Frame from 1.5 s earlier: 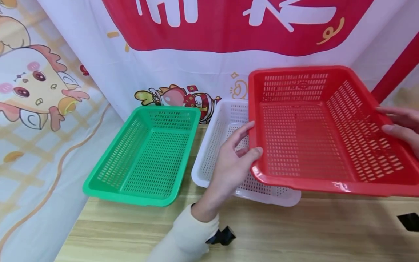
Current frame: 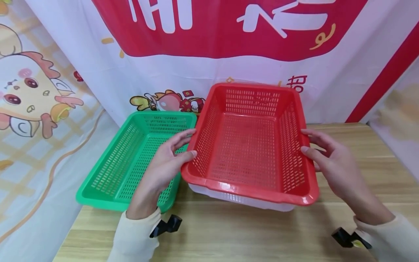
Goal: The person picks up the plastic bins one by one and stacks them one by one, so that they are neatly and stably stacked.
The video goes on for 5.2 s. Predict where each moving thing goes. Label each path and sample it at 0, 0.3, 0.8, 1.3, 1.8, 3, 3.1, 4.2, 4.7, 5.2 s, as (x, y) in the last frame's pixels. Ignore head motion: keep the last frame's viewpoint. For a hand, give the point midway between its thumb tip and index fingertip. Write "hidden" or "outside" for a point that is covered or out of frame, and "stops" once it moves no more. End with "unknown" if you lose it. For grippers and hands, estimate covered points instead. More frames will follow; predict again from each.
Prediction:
red plastic basket: (249, 146) (248, 148) (246, 152) (245, 155) (245, 155) (245, 156) (244, 156) (249, 156) (258, 155) (265, 154)
white plastic basket: (240, 200) (240, 200) (240, 200) (240, 200) (240, 200) (240, 200) (240, 200) (247, 204) (259, 205) hidden
left hand: (194, 141) (195, 143) (197, 148) (196, 150) (197, 152) (196, 155) (196, 155) (203, 157) (211, 160) (220, 160)
right hand: (297, 138) (294, 142) (290, 146) (288, 147) (286, 148) (284, 152) (284, 152) (288, 151) (297, 148) (303, 144)

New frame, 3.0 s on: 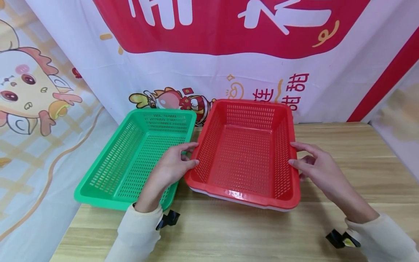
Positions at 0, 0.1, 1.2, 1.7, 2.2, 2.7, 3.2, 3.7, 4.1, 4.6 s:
red plastic basket: (245, 155) (245, 155) (250, 155) (258, 154) (265, 153) (270, 152) stops
white plastic basket: (238, 202) (238, 202) (247, 204) (259, 205) hidden hidden hidden hidden hidden hidden
left hand: (195, 154) (195, 154) (202, 156) (211, 158) (220, 159) (225, 158) (227, 157) (228, 157) (227, 156) (217, 158)
right hand: (285, 151) (285, 151) (289, 150) (298, 147) (304, 144) (309, 141) (311, 142) (313, 143) stops

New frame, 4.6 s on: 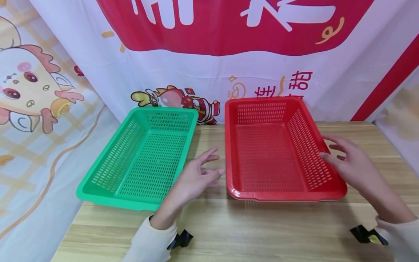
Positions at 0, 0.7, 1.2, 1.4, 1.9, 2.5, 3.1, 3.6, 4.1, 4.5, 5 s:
left hand: (218, 157) (184, 157) (162, 157) (153, 154) (129, 153) (104, 152) (104, 150) (103, 151) stops
right hand: (315, 145) (282, 146) (243, 150) (225, 152) (197, 152) (181, 154) (177, 153) stops

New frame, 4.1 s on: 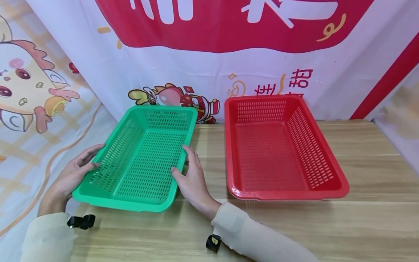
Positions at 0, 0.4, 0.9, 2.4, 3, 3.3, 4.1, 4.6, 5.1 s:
green plastic basket: (142, 157) (142, 157) (143, 158) (147, 157) (160, 151) (171, 149) (204, 141) (237, 137) (267, 135)
left hand: (100, 154) (100, 154) (100, 154) (93, 152) (104, 145) (112, 142) (142, 134) (174, 131) (204, 129)
right hand: (174, 154) (175, 154) (175, 154) (191, 146) (210, 137) (221, 135) (258, 122) (294, 117) (323, 117)

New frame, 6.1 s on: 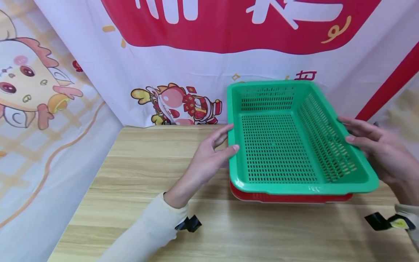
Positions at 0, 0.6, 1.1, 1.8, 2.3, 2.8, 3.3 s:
green plastic basket: (288, 140) (287, 141) (286, 143) (283, 145) (283, 146) stops
left hand: (232, 134) (233, 135) (232, 138) (230, 140) (230, 141) (232, 142) (233, 144)
right hand: (338, 128) (336, 127) (330, 130) (328, 135) (327, 136) (328, 138) (329, 140)

